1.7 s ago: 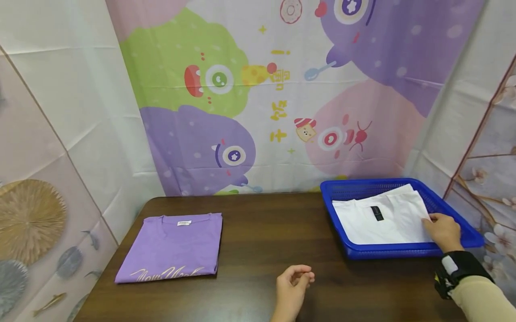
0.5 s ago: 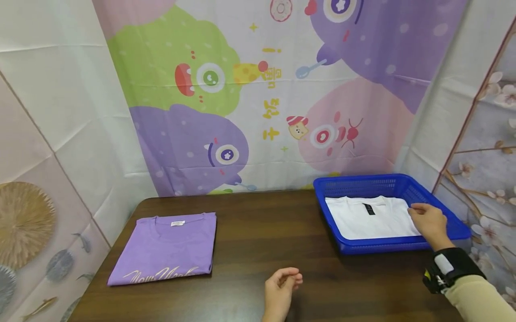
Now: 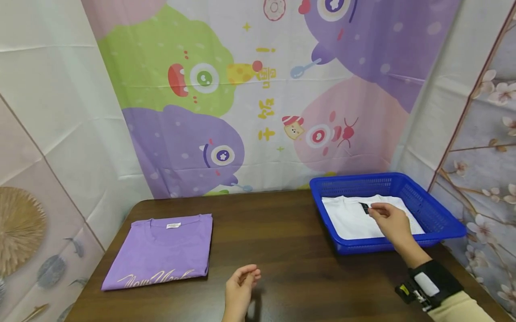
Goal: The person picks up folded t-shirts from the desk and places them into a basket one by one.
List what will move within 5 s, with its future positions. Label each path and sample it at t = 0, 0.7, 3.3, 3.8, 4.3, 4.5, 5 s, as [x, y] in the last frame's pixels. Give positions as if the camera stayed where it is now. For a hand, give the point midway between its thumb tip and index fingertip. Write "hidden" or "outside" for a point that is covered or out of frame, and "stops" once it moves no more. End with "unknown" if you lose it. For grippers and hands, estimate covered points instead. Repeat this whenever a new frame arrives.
folded purple t-shirt: [163, 251] [163, 251] [186, 271] [189, 274] [203, 277] [217, 279] [236, 284]
left hand: [253, 264] [187, 272] unknown
right hand: [362, 206] [291, 235] [225, 290] [227, 285] [243, 289] [259, 291] [277, 288]

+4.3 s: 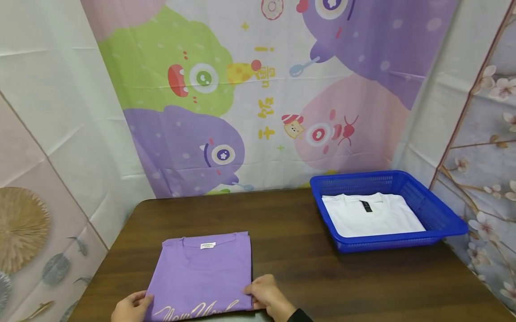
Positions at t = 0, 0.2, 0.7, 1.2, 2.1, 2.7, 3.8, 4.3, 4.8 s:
folded purple t-shirt: [203, 275] [217, 276] [236, 281] [240, 282] [280, 287] [279, 288] [278, 286] stops
left hand: [153, 287] [169, 290] [188, 292] [192, 284] [229, 289] [234, 271] [236, 265] stops
right hand: [243, 287] [259, 289] [277, 286] [282, 277] [321, 282] [311, 264] [308, 261] stops

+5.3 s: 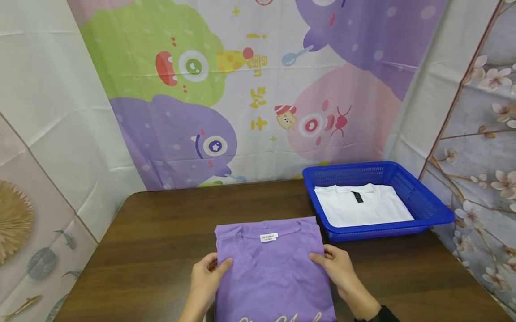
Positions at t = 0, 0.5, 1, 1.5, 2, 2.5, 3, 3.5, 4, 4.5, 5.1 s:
folded purple t-shirt: [272, 271] [278, 268] [290, 262] [308, 252] [331, 239] [352, 230] [367, 213] [383, 196] [392, 184] [392, 181] [391, 191]
left hand: [229, 252] [234, 253] [245, 247] [261, 239] [280, 230] [298, 222] [310, 208] [324, 191] [333, 181] [337, 179] [341, 193]
right hand: [305, 248] [311, 247] [323, 241] [341, 231] [362, 220] [386, 209] [405, 193] [420, 176] [434, 163] [427, 164] [421, 181]

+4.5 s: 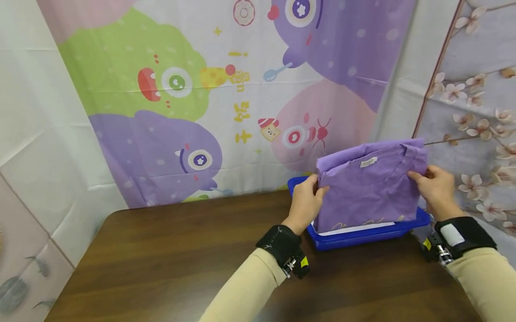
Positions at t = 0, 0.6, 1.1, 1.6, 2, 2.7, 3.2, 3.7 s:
folded purple t-shirt: [370, 187] [370, 197] [374, 203] [367, 203] [361, 203] [341, 206] stops
left hand: [319, 187] [324, 200] [326, 207] [320, 206] [315, 208] [295, 230] [291, 232] unknown
right hand: [402, 170] [398, 186] [402, 197] [397, 198] [388, 197] [369, 197] [370, 200] unknown

